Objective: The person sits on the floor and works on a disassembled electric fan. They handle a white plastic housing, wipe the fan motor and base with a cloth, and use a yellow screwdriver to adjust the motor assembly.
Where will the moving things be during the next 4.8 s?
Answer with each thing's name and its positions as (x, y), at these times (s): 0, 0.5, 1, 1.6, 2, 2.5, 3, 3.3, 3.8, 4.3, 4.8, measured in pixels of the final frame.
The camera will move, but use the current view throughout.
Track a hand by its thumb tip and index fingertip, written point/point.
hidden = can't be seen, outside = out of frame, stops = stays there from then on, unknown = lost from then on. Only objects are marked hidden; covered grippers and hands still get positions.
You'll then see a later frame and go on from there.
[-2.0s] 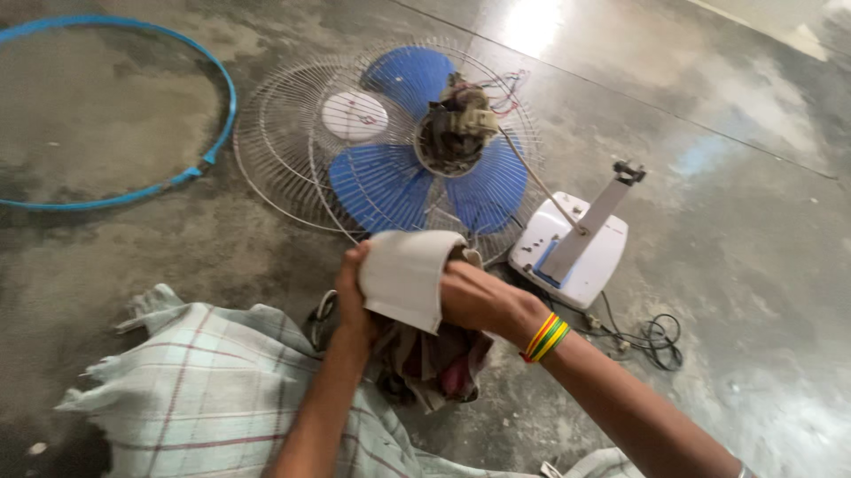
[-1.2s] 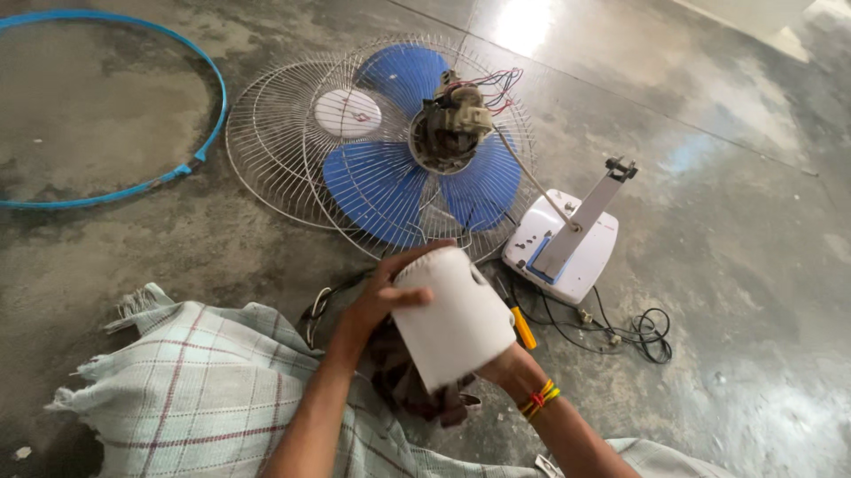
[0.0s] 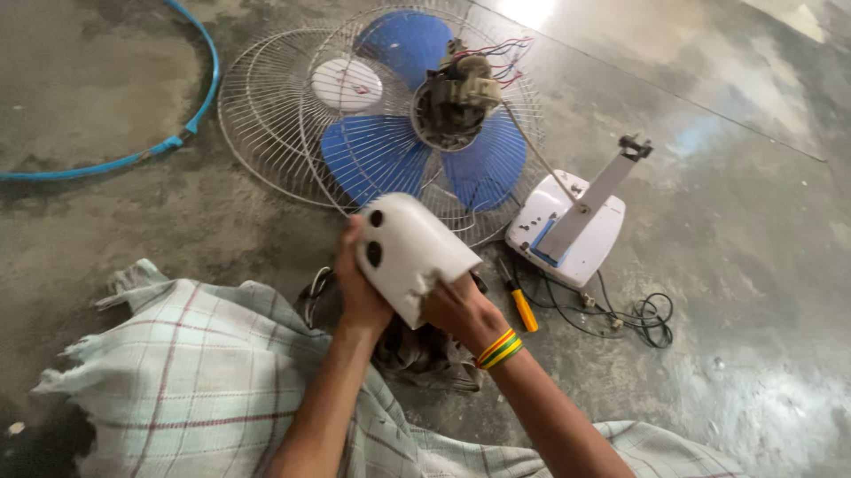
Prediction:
white plastic motor housing: (414, 255) (409, 257) (391, 252) (343, 230) (352, 222) (371, 222) (366, 223) (370, 227) (373, 229) (407, 263) (420, 271)
brown and maroon rag: (425, 352) (419, 348) (400, 349) (443, 326) (431, 373) (433, 365) stops
yellow screwdriver: (523, 305) (523, 305) (523, 305) (523, 305) (523, 305) (527, 290) (412, 236) (394, 231) (395, 233) hidden hidden
left hand: (347, 223)/(385, 219) (330, 229)/(371, 223) (317, 223)/(362, 213) (294, 212)/(346, 197) (287, 208)/(342, 188) (285, 206)/(345, 182) (295, 203)/(349, 181) (298, 201)/(347, 183) (301, 205)/(348, 184) (359, 226)/(366, 254) (426, 268)/(420, 227)
right hand: (419, 290)/(418, 250) (405, 284)/(413, 244) (398, 268)/(409, 236) (509, 283)/(500, 267) (457, 346)/(442, 334) (518, 301)/(531, 292) (415, 249)/(411, 232) (400, 244)/(396, 235) (409, 245)/(400, 237) (419, 275)/(410, 267) (410, 279)/(410, 278)

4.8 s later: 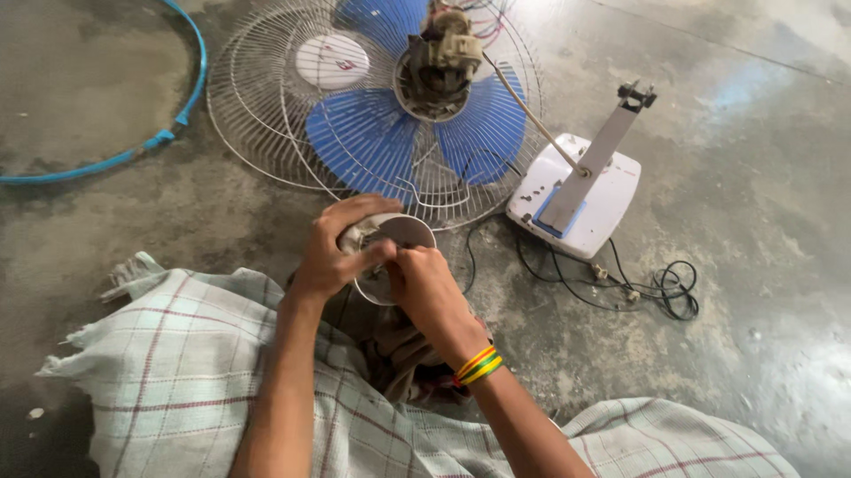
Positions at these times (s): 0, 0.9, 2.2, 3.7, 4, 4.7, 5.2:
left hand: (393, 253)/(392, 211) (366, 218)/(387, 210) (372, 215)/(391, 207) (367, 220)/(390, 211) (366, 220)/(388, 211) (366, 218)/(390, 208) (372, 216)/(393, 207)
right hand: (389, 266)/(390, 264) (403, 280)/(405, 282) (402, 279)/(410, 275) (393, 274)/(401, 266) (391, 284)/(398, 276) (389, 276)/(396, 268) (397, 280)/(404, 278)

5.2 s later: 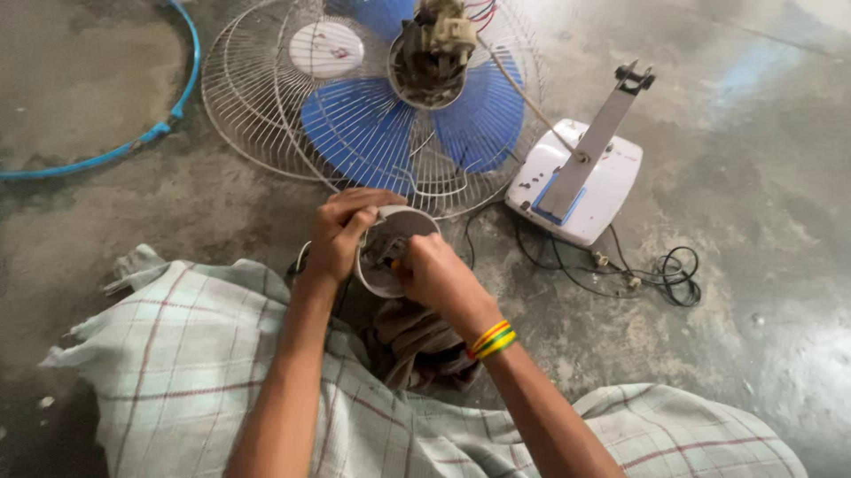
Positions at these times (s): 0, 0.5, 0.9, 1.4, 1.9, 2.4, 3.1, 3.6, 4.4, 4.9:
yellow screwdriver: (396, 264) (396, 265) (394, 267) (387, 262) (380, 256) (397, 238) (384, 249) (383, 255) (391, 253) (395, 252)
right hand: (400, 271)/(407, 269) (400, 274)/(405, 266) (405, 278)/(410, 274) (393, 271)/(398, 263) (396, 262)/(395, 261) (400, 254)/(397, 246) (395, 256)/(388, 248) (396, 259)/(382, 248) (410, 256)/(406, 249) (407, 261)/(397, 256)

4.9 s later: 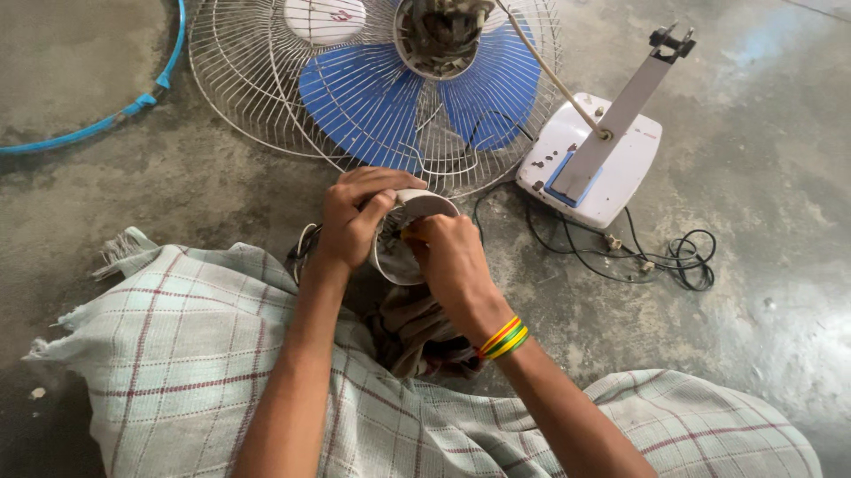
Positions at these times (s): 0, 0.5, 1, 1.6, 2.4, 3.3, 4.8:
white plastic motor housing: (414, 235) (413, 233) (413, 234) (410, 217) (418, 234) (393, 196) (437, 242)
brown and maroon rag: (425, 332) (425, 332) (425, 332) (410, 279) (415, 299) (570, 351) (570, 351)
yellow screwdriver: (407, 235) (465, 246) (522, 265) (518, 293) stops
left hand: (391, 192)/(416, 182) (385, 191)/(413, 180) (385, 189)/(412, 178) (390, 190)/(415, 178) (389, 216)/(414, 196) (338, 195)/(361, 182) (392, 212)/(377, 210)
right hand: (419, 246)/(409, 240) (454, 247)/(462, 238) (524, 259)/(537, 245) (409, 255)/(407, 243) (393, 254)/(384, 241) (501, 227)/(446, 229) (473, 285)/(440, 228)

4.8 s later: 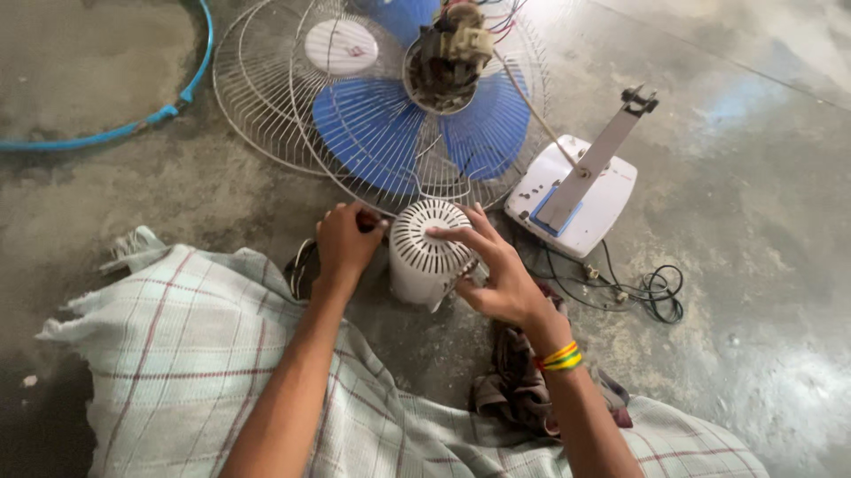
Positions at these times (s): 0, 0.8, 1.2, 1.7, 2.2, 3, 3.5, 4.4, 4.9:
white plastic motor housing: (431, 252) (429, 257) (436, 257) (616, 224) (742, 237) (803, 194) (746, 233) outside outside
brown and maroon rag: (543, 378) (543, 378) (543, 378) (543, 378) (543, 378) (543, 378) (543, 378) (622, 379) (556, 395)
white fan base with stand: (572, 194) (572, 194) (572, 194) (572, 194) (572, 194) (604, 212) (590, 250) (562, 240) (570, 228)
left hand: (391, 227)/(378, 224) (371, 209)/(364, 210) (373, 212)/(365, 211) (422, 233)/(416, 232) (598, 224)/(595, 145) (712, 96)/(662, 124) (669, 146)/(658, 148) (610, 135)/(592, 138) (584, 101)/(569, 105)
right hand: (461, 293)/(434, 239) (414, 302)/(423, 227) (412, 301)/(423, 224) (675, 247)/(591, 228) (824, 278)/(719, 230) (795, 237)/(751, 211) (734, 234)/(704, 245) (772, 399)/(758, 392) (534, 358)/(526, 349)

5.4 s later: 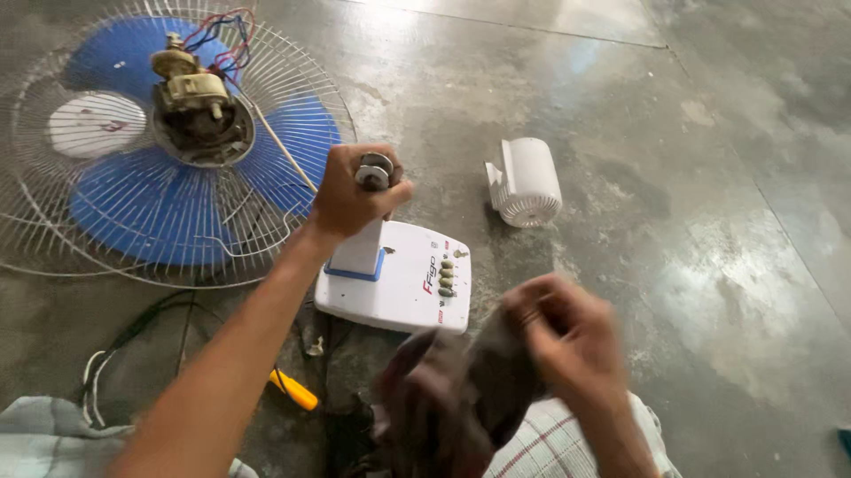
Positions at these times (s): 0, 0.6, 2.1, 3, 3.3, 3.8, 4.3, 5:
brown and maroon rag: (459, 392) (441, 311) (387, 389) (348, 409) (348, 409) (348, 409) (348, 409) (371, 359)
white fan base with stand: (390, 272) (384, 278) (436, 196) (431, 212) stops
fan head with motor, blue blades and grille: (202, 127) (202, 127) (202, 127) (202, 127) (209, 140) (187, 140) (187, 133) (55, 132)
black power cord: (166, 312) (166, 312) (166, 312) (166, 312) (152, 322) (177, 355) outside outside
left hand: (406, 186)/(399, 190) (426, 185)/(414, 193) (462, 105)/(428, 117) (219, 322)/(187, 306) (186, 326)/(181, 302) (185, 335)/(211, 310) outside outside
right hand: (518, 307)/(510, 304) (403, 263)/(398, 225) (298, 464)/(324, 444) (293, 355)/(312, 288) (229, 311)/(223, 252) (219, 317)/(215, 224) (190, 281)/(200, 206) (373, 218)/(350, 203)

